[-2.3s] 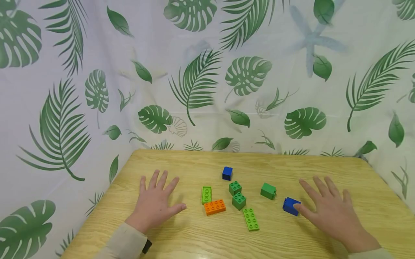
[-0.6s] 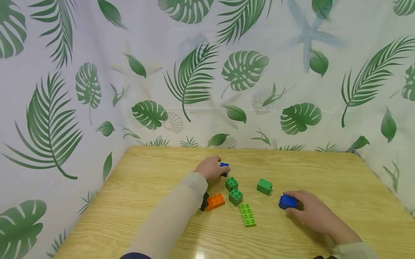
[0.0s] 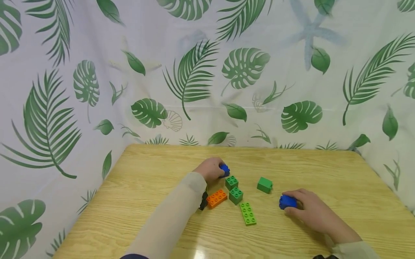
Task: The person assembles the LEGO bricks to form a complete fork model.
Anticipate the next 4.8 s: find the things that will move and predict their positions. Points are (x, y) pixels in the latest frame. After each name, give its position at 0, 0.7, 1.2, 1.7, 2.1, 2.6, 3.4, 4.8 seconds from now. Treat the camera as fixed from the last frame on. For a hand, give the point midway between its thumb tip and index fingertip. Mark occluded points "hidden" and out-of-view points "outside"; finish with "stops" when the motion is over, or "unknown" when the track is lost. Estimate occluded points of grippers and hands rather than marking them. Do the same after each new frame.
blue square brick: (224, 170) (221, 170) (218, 178) (218, 199) (223, 215) (230, 225) stops
blue square brick: (289, 203) (288, 204) (285, 203) (268, 204) (259, 207) (245, 209) (232, 217) (231, 218)
left hand: (230, 167) (228, 166) (225, 173) (225, 190) (230, 204) (234, 217) (232, 220) (234, 204)
right hand: (282, 195) (283, 197) (279, 197) (265, 196) (257, 200) (245, 201) (233, 210) (232, 208)

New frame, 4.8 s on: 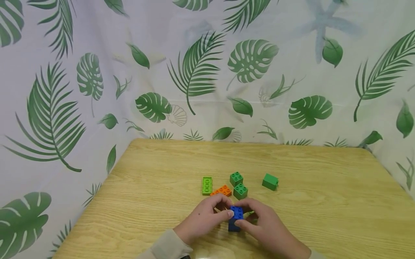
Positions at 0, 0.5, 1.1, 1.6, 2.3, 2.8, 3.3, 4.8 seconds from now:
blue square brick: (235, 225) (234, 225) (235, 227) (235, 229) (233, 228) (211, 222) (183, 200) (173, 181)
blue square brick: (236, 215) (235, 215) (235, 215) (235, 217) (233, 217) (210, 213) (181, 191) (171, 172)
left hand: (238, 201) (237, 203) (238, 205) (239, 208) (236, 211) (216, 208) (189, 187) (186, 166)
right hand: (237, 205) (236, 206) (237, 206) (237, 209) (237, 209) (236, 214) (237, 216) (239, 214)

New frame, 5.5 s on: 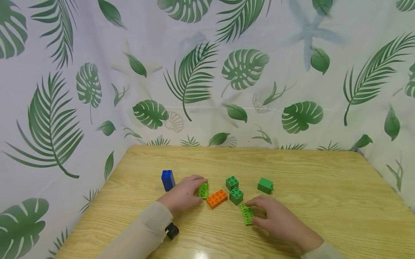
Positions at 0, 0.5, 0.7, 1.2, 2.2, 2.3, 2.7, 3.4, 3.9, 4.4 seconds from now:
lime green flat plate: (204, 191) (201, 195) (199, 197) (197, 203) (212, 223) (213, 223) (213, 224) (215, 222) (217, 222) (220, 223)
lime green flat plate: (248, 214) (249, 216) (251, 217) (251, 218) (250, 218) (250, 218) (249, 219) (249, 219) (248, 222) (245, 225)
left hand: (212, 184) (212, 192) (210, 191) (205, 185) (216, 215) (215, 217) (215, 216) (217, 215) (219, 215) (222, 215)
right hand: (249, 205) (248, 213) (248, 214) (249, 214) (251, 211) (251, 211) (251, 211) (250, 211) (249, 213) (247, 216)

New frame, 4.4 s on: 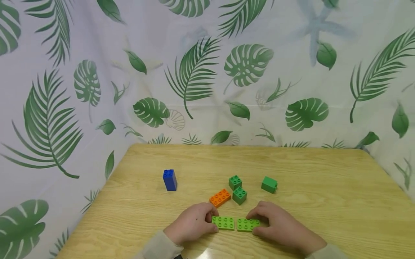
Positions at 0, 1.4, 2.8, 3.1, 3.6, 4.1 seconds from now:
right hand: (250, 216) (248, 216) (267, 179) (269, 175) (267, 178) (268, 180)

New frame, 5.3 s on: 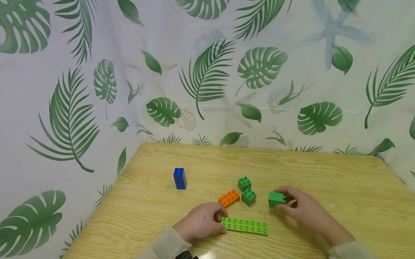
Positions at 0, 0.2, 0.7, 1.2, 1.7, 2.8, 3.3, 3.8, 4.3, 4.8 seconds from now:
green square brick: (276, 200) (273, 207) (268, 220) (265, 223) stops
right hand: (274, 192) (272, 199) (264, 210) (261, 214) (258, 215) (259, 210) (259, 192) (253, 189) stops

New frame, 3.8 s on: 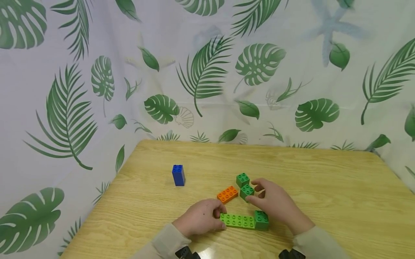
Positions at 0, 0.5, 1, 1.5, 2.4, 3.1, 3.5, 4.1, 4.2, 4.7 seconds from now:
green square brick: (247, 192) (247, 191) (249, 192) (254, 191) (248, 208) (246, 214) (245, 216) stops
right hand: (251, 185) (250, 185) (251, 185) (255, 182) (250, 198) (247, 203) (247, 206) stops

